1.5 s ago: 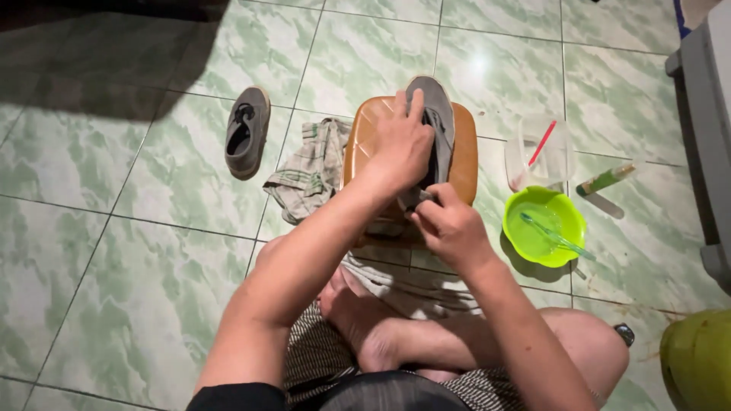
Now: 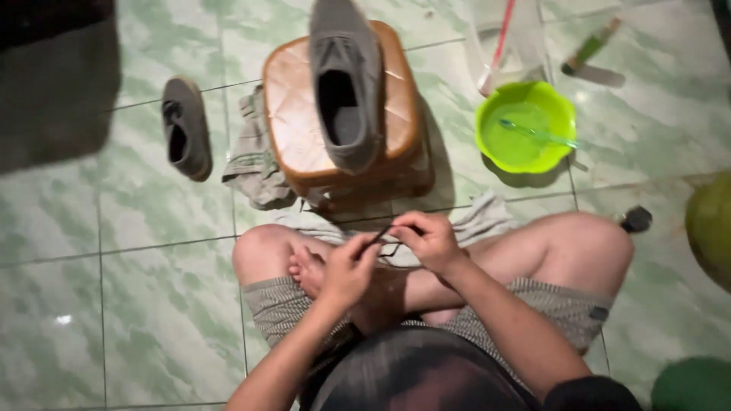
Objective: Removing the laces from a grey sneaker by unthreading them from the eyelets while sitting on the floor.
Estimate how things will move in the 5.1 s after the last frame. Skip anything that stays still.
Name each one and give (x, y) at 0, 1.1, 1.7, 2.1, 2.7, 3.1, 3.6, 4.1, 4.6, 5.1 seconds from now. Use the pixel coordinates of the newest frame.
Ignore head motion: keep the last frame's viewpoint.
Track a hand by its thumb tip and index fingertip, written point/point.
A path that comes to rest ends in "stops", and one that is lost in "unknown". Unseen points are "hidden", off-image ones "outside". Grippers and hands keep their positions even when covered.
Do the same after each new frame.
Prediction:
black shoelace: (383, 234) (287, 226) (337, 228) (342, 225) (335, 227) (342, 225) stops
black wristwatch: (636, 219) (636, 219) (633, 222) (628, 210) (652, 219) (685, 264) (522, 266) (533, 256) stops
left hand: (378, 246)/(383, 238) (226, 226)/(234, 221) (256, 240)/(260, 239) (264, 236)/(270, 234) (265, 237)/(272, 238) (269, 234)/(277, 235) (269, 237)/(275, 241) stops
right hand: (391, 227)/(392, 224) (463, 233)/(471, 222) (617, 218)/(638, 230) (613, 212)/(646, 213) (641, 223)/(653, 233) (665, 266)/(679, 259) (522, 286)/(521, 263) (534, 277)/(535, 258) (545, 269)/(537, 255) (540, 267)/(536, 256)

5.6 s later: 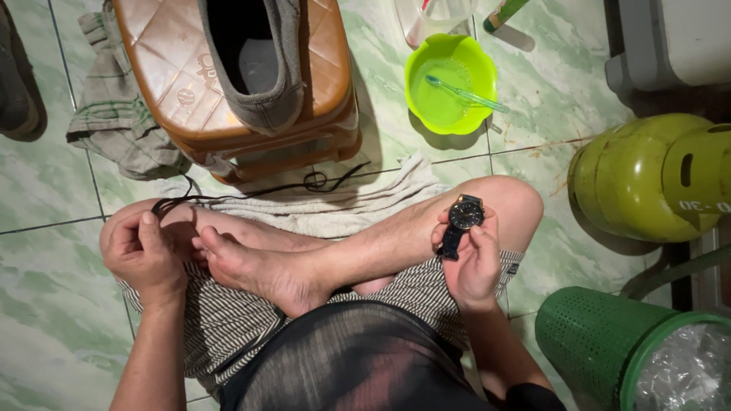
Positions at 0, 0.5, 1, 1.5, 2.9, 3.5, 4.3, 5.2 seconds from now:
grey sneaker: (252, 53) (252, 53) (252, 53) (252, 53) (252, 53) (252, 53) (252, 53) outside
black shoelace: (258, 192) (259, 191) (257, 192) (258, 192) (262, 191) (262, 191) (284, 193) (292, 202)
black wristwatch: (465, 213) (468, 212) (471, 211) (474, 210) (576, 175) (538, 178) (533, 182) (533, 182)
left hand: (145, 214)/(156, 220) (146, 213)/(158, 213) (146, 213)/(158, 217) (145, 213)/(158, 213) (150, 207)/(161, 208) (145, 211)/(158, 211) (168, 212)/(184, 198) outside
right hand: (473, 227)/(468, 214) (476, 227)/(471, 211) (477, 225)/(473, 209) (479, 225)/(475, 209) (563, 181)/(570, 168) (532, 185)/(531, 177) (550, 187)/(549, 183) (343, 124)/(333, 114)

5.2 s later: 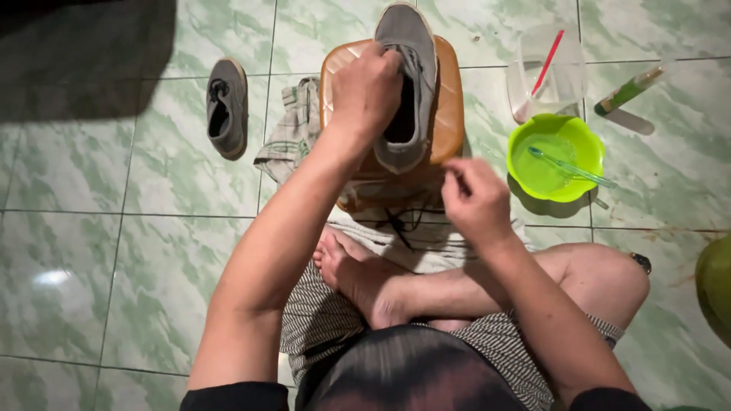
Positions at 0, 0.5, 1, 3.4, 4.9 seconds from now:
grey sneaker: (409, 86) (424, 87) (422, 120) (262, 121) hidden
left hand: (396, 81)/(393, 66) (377, 105)/(391, 96) (415, 179)/(412, 168) (243, 90)/(245, 86) (380, 112)/(366, 79)
right hand: (444, 174)/(438, 165) (431, 159)/(466, 107) (413, 179)/(457, 144) (419, 236)/(425, 232) (413, 217)/(411, 211)

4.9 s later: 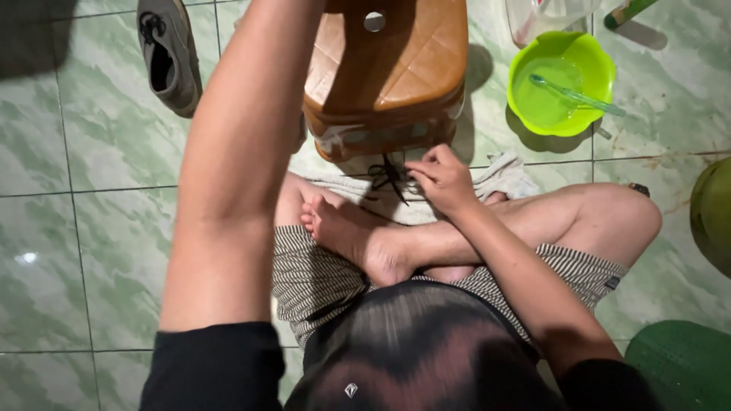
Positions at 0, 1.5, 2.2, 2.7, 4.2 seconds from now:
black shoelace: (389, 175) (326, 48) (387, 66) (398, 77) (379, 85)
teal toothbrush: (576, 97) (576, 97) (576, 97) (576, 97) (564, 110)
left hand: (369, 41)/outside (270, 78)/(262, 93) (364, 74)/(362, 67) (376, 89)/(378, 88) (376, 84)/(365, 91)
right hand: (410, 169)/(408, 163) (472, 52)/(460, 53) (638, 75)/(625, 35) (565, 89)/(591, 84) (570, 107)/(570, 108)

